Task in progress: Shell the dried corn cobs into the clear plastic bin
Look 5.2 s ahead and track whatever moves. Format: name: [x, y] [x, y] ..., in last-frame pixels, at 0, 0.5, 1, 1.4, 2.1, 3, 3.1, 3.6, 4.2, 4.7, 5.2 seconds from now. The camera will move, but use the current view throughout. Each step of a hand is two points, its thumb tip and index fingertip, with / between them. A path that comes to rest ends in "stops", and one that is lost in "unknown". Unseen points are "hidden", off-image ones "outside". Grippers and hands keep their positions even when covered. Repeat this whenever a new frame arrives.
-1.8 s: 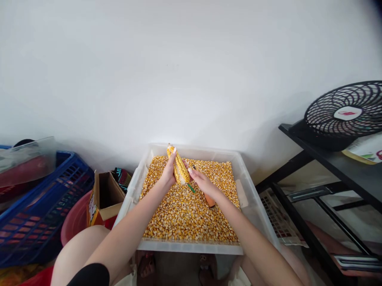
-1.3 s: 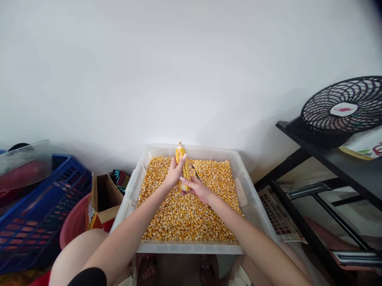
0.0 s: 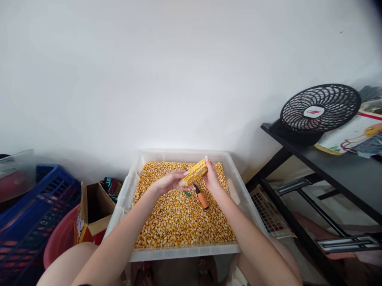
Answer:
dried yellow corn cob: [195, 172] [188, 171] [184, 163] [184, 170] [181, 168] [190, 172] stops
left hand: [190, 173]/[195, 174] [188, 163]/[190, 157] unknown
right hand: [206, 160]/[204, 162] [192, 153]/[191, 148] [185, 155]/[188, 147] [189, 158]/[188, 151] [183, 162]/[186, 152] [192, 157]/[193, 153] [196, 156]/[194, 154] [198, 156]/[194, 156] [197, 156]/[192, 156] [194, 157]/[192, 153] [191, 158]/[192, 153]

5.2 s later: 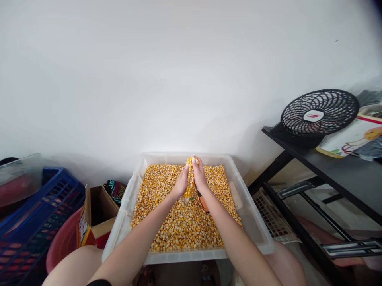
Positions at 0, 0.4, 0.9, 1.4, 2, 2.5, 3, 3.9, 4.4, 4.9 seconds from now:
left hand: [188, 167]/[191, 162] [189, 167]/[192, 162] [192, 170]/[195, 165] [191, 170]/[194, 169] [194, 173]/[190, 166] [195, 174]/[190, 167] [194, 174]/[189, 167] [193, 178]/[188, 172] stops
right hand: [193, 161]/[194, 156] [196, 160]/[194, 157] [198, 160]/[194, 161] [197, 160]/[193, 160] [199, 160]/[196, 162] [202, 160]/[196, 161] [198, 160]/[195, 161] [191, 164]/[191, 161] [191, 163]/[190, 162] [196, 161]/[192, 162]

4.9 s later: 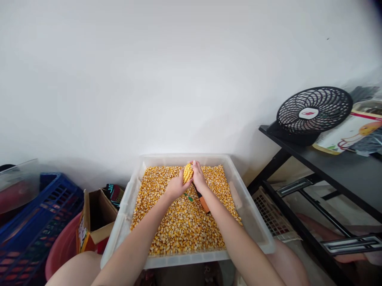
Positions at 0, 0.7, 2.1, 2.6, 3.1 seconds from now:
dried yellow corn cob: [187, 173] [187, 174] [182, 177] [176, 175] [174, 176]
left hand: [191, 179]/[185, 172] [191, 180]/[184, 173] [178, 164]/[183, 162] [166, 162]/[175, 159] [163, 161]/[176, 159]
right hand: [194, 162]/[190, 164] [192, 163]/[189, 164] [188, 164]/[181, 162] [178, 169]/[172, 168] [177, 170]/[173, 168]

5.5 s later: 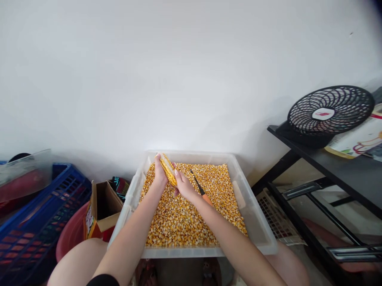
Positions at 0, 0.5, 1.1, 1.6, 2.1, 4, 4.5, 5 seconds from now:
right hand: [175, 172]/[170, 173] [175, 172]/[170, 171] [174, 173]/[170, 168] [172, 175]/[169, 169] [174, 175]/[170, 172] [171, 178]/[168, 177] [171, 179]/[171, 181] [171, 178]/[171, 181]

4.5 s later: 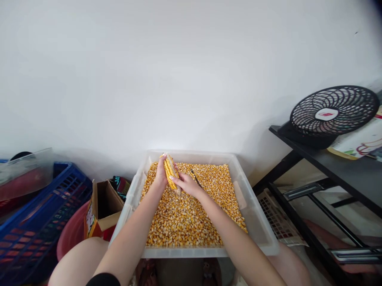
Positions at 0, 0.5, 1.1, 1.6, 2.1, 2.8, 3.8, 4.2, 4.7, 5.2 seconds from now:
dried yellow corn cob: [171, 173] [172, 173] [174, 175] [174, 175] [175, 176] [178, 178] [183, 181] [185, 181] [185, 182] [180, 178]
left hand: [166, 155]/[172, 159] [167, 156]/[172, 159] [170, 157]/[174, 160] [173, 157]/[175, 161] [173, 158]/[176, 162] [180, 160]/[185, 165] [185, 160]/[191, 163] [187, 161]/[191, 164] [186, 160]/[192, 164] [177, 156]/[185, 160]
right hand: [172, 179]/[171, 181] [172, 177]/[172, 181] [174, 174]/[171, 177] [176, 173]/[171, 173] [179, 171]/[174, 177] [183, 168]/[176, 174] [189, 164]/[180, 169] [192, 163]/[181, 169] [190, 163]/[180, 169] [182, 166]/[175, 168]

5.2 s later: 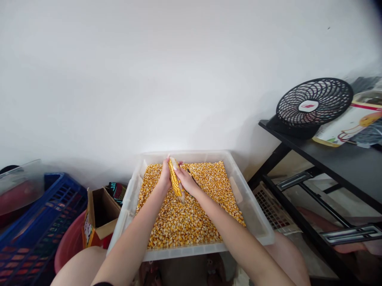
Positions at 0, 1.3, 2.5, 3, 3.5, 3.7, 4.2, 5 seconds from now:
dried yellow corn cob: [176, 179] [166, 174] [163, 173] [165, 174] [168, 175] [168, 176] [168, 176] [167, 165]
right hand: [177, 167]/[171, 169] [170, 173]/[166, 176] stops

